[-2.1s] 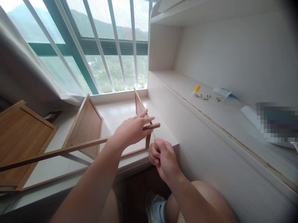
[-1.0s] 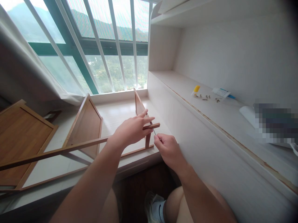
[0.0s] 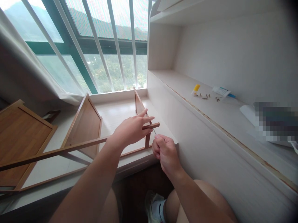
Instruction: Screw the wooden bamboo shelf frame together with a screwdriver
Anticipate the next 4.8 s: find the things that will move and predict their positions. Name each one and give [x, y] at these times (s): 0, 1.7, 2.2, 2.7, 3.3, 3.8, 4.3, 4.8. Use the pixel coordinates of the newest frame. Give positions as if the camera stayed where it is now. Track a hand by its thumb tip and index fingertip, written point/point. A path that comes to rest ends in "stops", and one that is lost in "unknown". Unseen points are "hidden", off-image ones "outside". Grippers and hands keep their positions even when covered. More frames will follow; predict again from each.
small metal hex key screwdriver: [155, 132] hidden [164, 131] [160, 132] [155, 132] stops

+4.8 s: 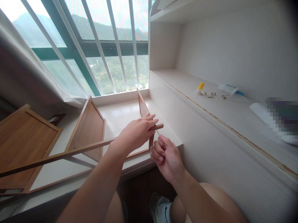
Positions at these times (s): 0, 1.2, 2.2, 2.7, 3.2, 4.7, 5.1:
right hand: [162, 136]/[166, 149] [158, 140]/[166, 149] [159, 135]/[166, 149] [163, 137]/[166, 150] [162, 139]/[167, 154] [157, 138]/[165, 149] [161, 136]/[164, 149]

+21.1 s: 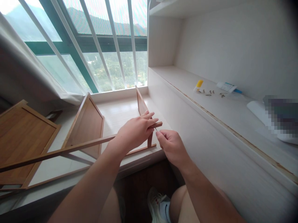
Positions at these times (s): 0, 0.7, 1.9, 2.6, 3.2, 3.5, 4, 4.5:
right hand: [157, 133]/[164, 146] [158, 135]/[161, 151] [156, 137]/[164, 147] [155, 137]/[163, 146] [157, 134]/[166, 144] [158, 132]/[165, 144] [155, 131]/[157, 146] [156, 129]/[159, 141]

